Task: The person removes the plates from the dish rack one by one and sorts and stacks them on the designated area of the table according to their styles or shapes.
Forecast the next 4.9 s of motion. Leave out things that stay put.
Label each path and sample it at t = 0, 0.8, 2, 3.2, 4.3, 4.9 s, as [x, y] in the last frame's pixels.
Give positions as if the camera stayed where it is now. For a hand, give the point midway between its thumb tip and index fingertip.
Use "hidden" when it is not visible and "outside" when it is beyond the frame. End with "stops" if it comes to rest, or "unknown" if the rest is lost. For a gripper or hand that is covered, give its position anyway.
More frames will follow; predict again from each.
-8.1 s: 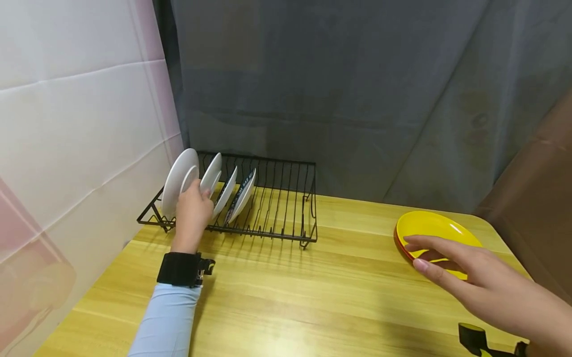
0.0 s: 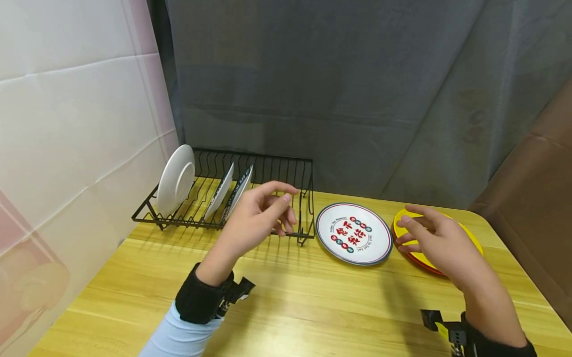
white plate with red characters: [176, 180] [176, 180] [176, 180] [177, 178] [174, 173] [171, 148]
left hand: [302, 196] [301, 196] [246, 167] [173, 181] [167, 175] [167, 162]

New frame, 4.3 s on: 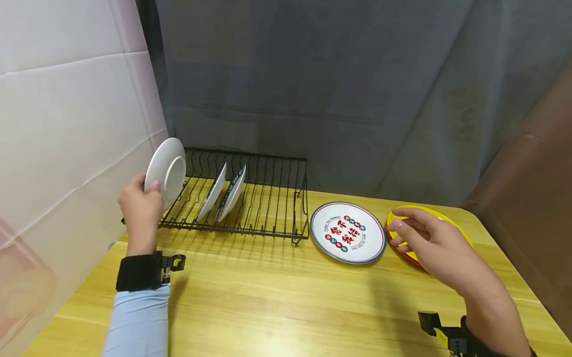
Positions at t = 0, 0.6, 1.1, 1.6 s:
white plate with red characters: [165, 175] [161, 150] [167, 134] [217, 149]
left hand: [158, 177] [158, 164] [165, 154] [209, 171]

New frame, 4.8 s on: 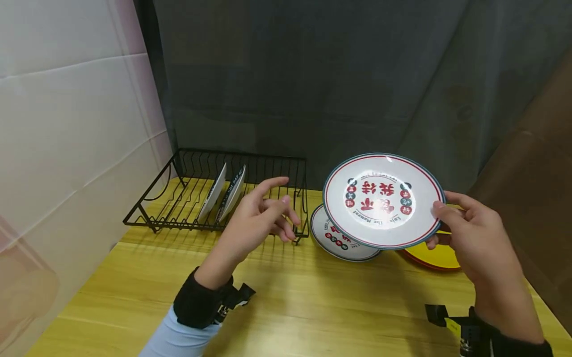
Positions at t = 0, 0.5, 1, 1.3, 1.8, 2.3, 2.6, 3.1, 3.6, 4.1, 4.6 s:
white plate with red characters: [384, 200] [408, 225] [394, 235] [377, 236] [345, 229] stops
left hand: [297, 188] [297, 189] [297, 188] [297, 189] [299, 193] [294, 193] [293, 194] [293, 196] [277, 187] [224, 169] [216, 188]
right hand: [440, 198] [460, 215] [441, 229] [425, 233] [421, 221] [418, 214] [415, 216] [411, 217] [410, 216] [407, 217] [403, 218]

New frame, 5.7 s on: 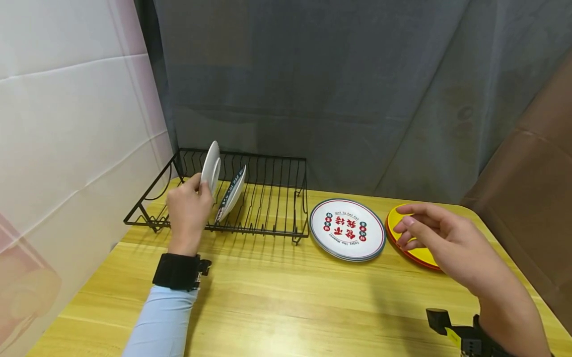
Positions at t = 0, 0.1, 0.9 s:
small plate with blue patterned rim: [210, 173] [208, 166] [246, 146]
left hand: [210, 178] [209, 175] [232, 170]

